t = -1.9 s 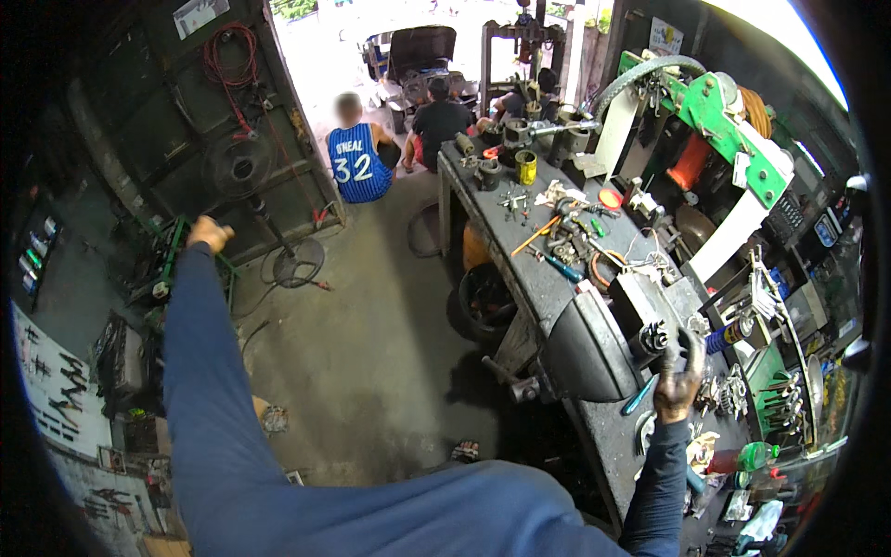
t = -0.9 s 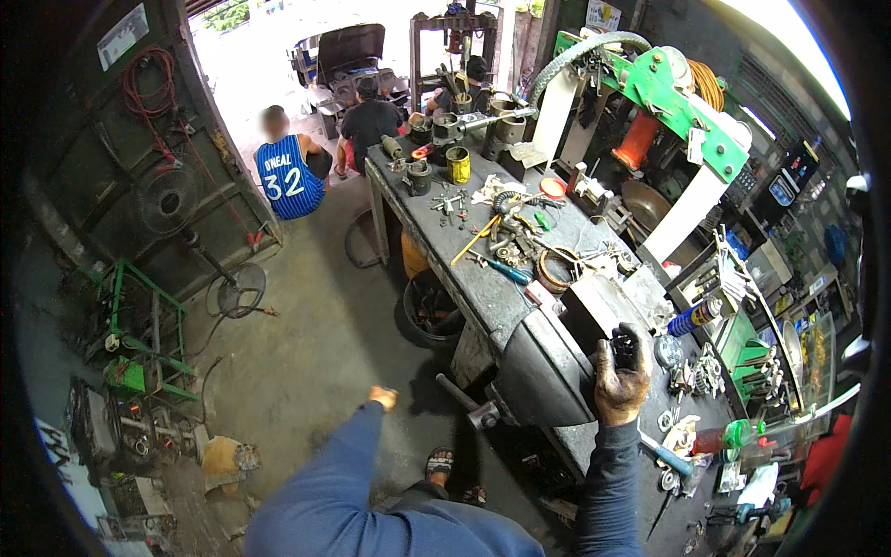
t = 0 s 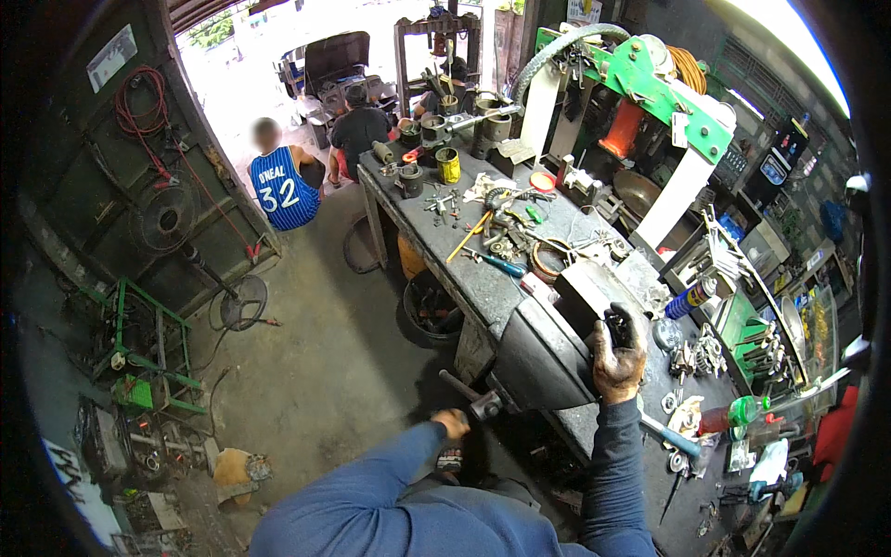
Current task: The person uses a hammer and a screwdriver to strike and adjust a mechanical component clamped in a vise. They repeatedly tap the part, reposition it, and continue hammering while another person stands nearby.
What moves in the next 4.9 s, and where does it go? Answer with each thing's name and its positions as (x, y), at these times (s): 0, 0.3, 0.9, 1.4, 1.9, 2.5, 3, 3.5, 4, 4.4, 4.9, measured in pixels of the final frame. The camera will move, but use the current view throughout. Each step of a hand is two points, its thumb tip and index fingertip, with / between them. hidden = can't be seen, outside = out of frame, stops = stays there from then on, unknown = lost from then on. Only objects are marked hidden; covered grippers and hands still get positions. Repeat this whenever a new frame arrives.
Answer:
blue-handled flat screwdriver: (627, 378) (627, 378) (627, 378) (627, 378) (627, 378) (627, 378) (627, 378) (627, 378) (624, 361) (638, 364) (626, 379)
left hand: (464, 429)/(458, 424) (398, 412)/(388, 415) (448, 454)/(435, 448) (459, 421)/(441, 394) (432, 461)/(420, 452) (429, 442)/(418, 437) (408, 454)/(404, 446) (580, 416)/(585, 387) (587, 402)/(586, 379) (603, 388)/(599, 377) (594, 390)/(581, 374)
right hand: (594, 326)/(606, 308) (593, 327)/(608, 308) (594, 331)/(609, 312) (590, 324)/(608, 312) (588, 322)/(606, 311) (581, 327)/(600, 315) (582, 340)/(619, 307) (623, 436)/(634, 422) (624, 434)/(628, 418) (626, 436)/(631, 418) (637, 408)/(645, 386)

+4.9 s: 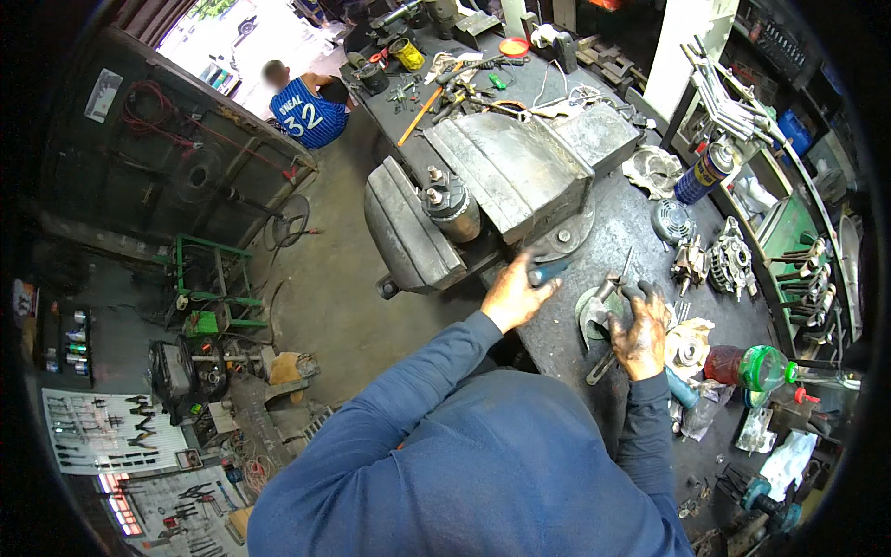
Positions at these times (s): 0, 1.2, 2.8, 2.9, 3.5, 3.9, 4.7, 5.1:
claw hammer with blue grip: (654, 365) (612, 360) (612, 360) (612, 360) (612, 360) (612, 360) (639, 360) (638, 419)
blue-handled flat screwdriver: (551, 269) hidden hidden (450, 297) (450, 297) (450, 297) (476, 330) (328, 347)
cylindrical starter solenoid with two studs: (450, 203) (512, 195) (519, 208) (475, 196) (470, 198) (456, 207) stops
steel vise handle bar: (387, 287) (406, 276) (429, 279) (416, 273) (397, 257) (386, 270) stops
left hand: (551, 281)/(542, 258) (437, 275)/(447, 262) (438, 258)/(450, 261) (422, 243)/(432, 251) (395, 213)/(399, 229) (460, 353)/(458, 342) (525, 322)/(529, 293) (400, 444)/(409, 389)
right hand: (616, 316)/(628, 288) (500, 219)/(515, 178) (490, 210)/(541, 194) (453, 195)/(511, 180) (443, 194)/(495, 179) (611, 321)/(639, 300) (633, 348)/(644, 340) (619, 401)/(630, 390)

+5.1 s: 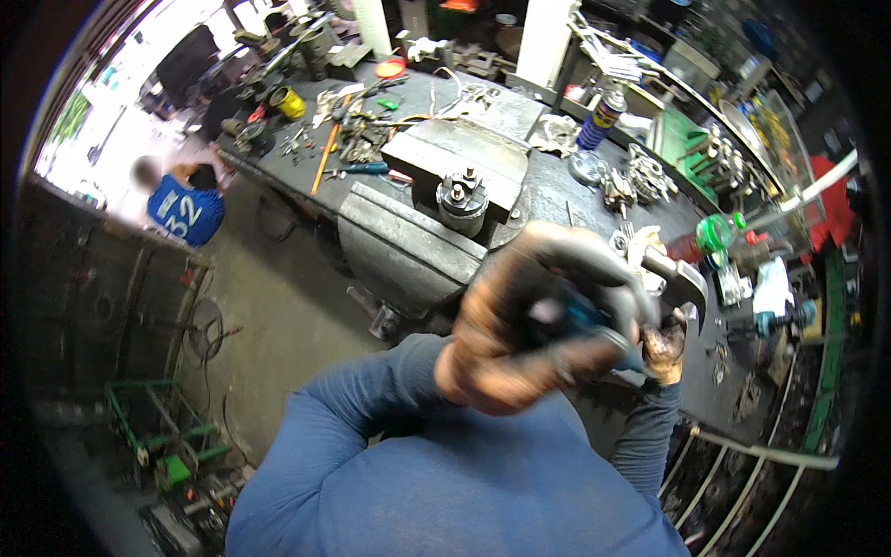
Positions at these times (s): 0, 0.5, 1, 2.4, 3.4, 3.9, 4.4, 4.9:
claw hammer with blue grip: (671, 306) (594, 443) (584, 436) (572, 404) (566, 411) (594, 419) (581, 422) (577, 414)
blue-handled flat screwdriver: (560, 313) (409, 302) (506, 359) (523, 330) (559, 295) (598, 292) (607, 300) (593, 264)
left hand: (621, 380)/(631, 304) (511, 386)/(523, 376) (513, 425)/(525, 417) (497, 455)/(503, 436) (530, 423)/(559, 427) (512, 361)/(529, 349) (508, 360)/(546, 339) (521, 358)/(545, 333)
right hand: (636, 315)/(638, 303) (587, 425)/(603, 416) (580, 415)/(599, 403) (551, 399)/(575, 382) (547, 399)/(567, 379) (575, 405)/(591, 396) (561, 411)/(574, 404) (556, 404)/(568, 399)

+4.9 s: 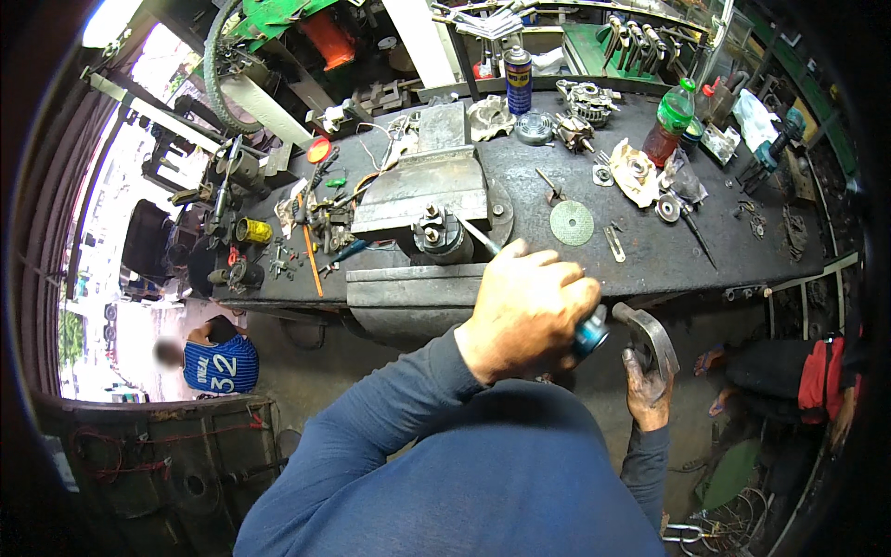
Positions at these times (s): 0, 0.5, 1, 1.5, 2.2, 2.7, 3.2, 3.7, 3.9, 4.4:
claw hammer with blue grip: (650, 351) (627, 341) (677, 373) (662, 419) (690, 369) (683, 348) (694, 300) (703, 319) (717, 361) (716, 352)
blue-handled flat screwdriver: (529, 278) (499, 292) (525, 280) (514, 277) (461, 299) (501, 283) (521, 278) (521, 263) stops
left hand: (570, 336)/(576, 305) (547, 356)/(537, 342) (576, 336)/(573, 316) (569, 326)/(568, 304) (507, 395)/(503, 373) (568, 346)/(562, 327) (591, 322)/(585, 307) (583, 306)/(581, 281) (588, 297)/(582, 274) (578, 319)/(572, 290)
right hand: (628, 352)/(636, 340) (606, 342)/(615, 322) (668, 404)/(650, 364) (628, 437)/(635, 397) (681, 394)/(676, 363) (676, 368)/(667, 351) (682, 323)/(673, 301) (692, 346)/(680, 323) (687, 387)/(686, 350) (706, 378)/(713, 319)

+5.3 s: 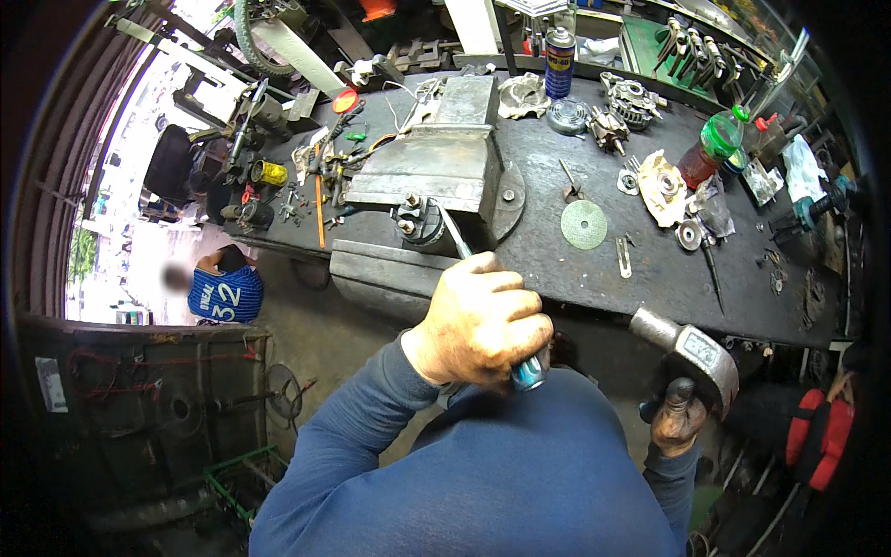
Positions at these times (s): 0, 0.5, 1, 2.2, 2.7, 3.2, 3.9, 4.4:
claw hammer with blue grip: (688, 365) (598, 477) (570, 490) (648, 227) (647, 236) stops
blue-handled flat screwdriver: (477, 278) (469, 282) (472, 289) (541, 282) (557, 231) (501, 270) (462, 270) (494, 268)
left hand: (528, 348)/(524, 338) (512, 369)/(509, 347) (509, 360)/(506, 343) (614, 336)/(610, 327) (605, 326)/(622, 302) (542, 373)/(570, 301) (467, 404)/(520, 339) (547, 402)/(571, 306)
right hand: (673, 391)/(673, 354) (574, 476)/(584, 433) (552, 476)/(564, 454) (637, 224)/(641, 206) (603, 314)/(570, 278) (534, 332)/(520, 320) (469, 364)/(452, 378) (525, 341)/(503, 341)

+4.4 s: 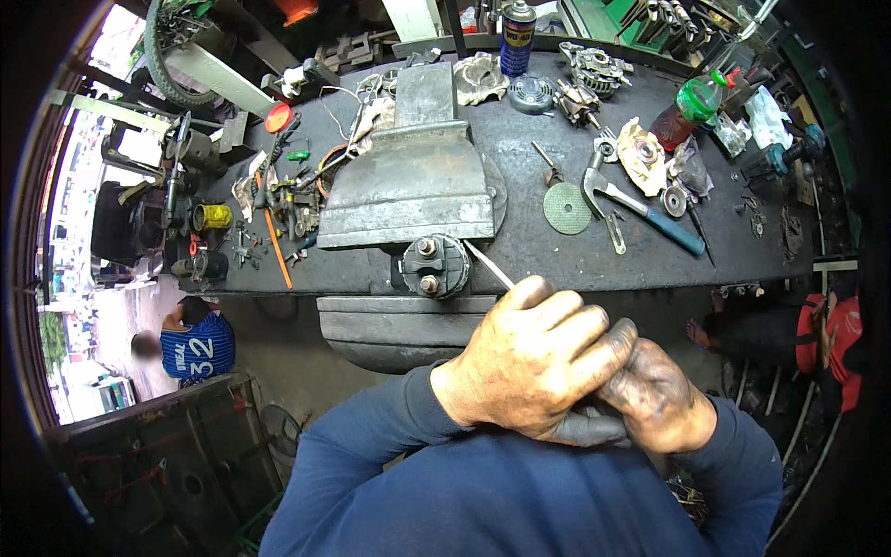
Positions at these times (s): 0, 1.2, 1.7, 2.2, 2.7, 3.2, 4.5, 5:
blue-handled flat screwdriver: (526, 299) (492, 302) (493, 300) (506, 314) (476, 315) (488, 309) (487, 310) (497, 338)
left hand: (609, 422)/(620, 326) (540, 435)/(577, 362) (547, 430)/(582, 352) (547, 460)/(587, 378) (483, 455)/(542, 390) (518, 439)/(559, 368) (521, 451)/(567, 375) (490, 482)/(550, 419)
right hand: (588, 378)/(554, 377) (529, 397)/(510, 411) (533, 389)/(519, 409) (549, 414)/(526, 411) (474, 415)/(461, 443) (528, 400)/(504, 420) (521, 399)/(499, 423) (503, 432)/(483, 433)

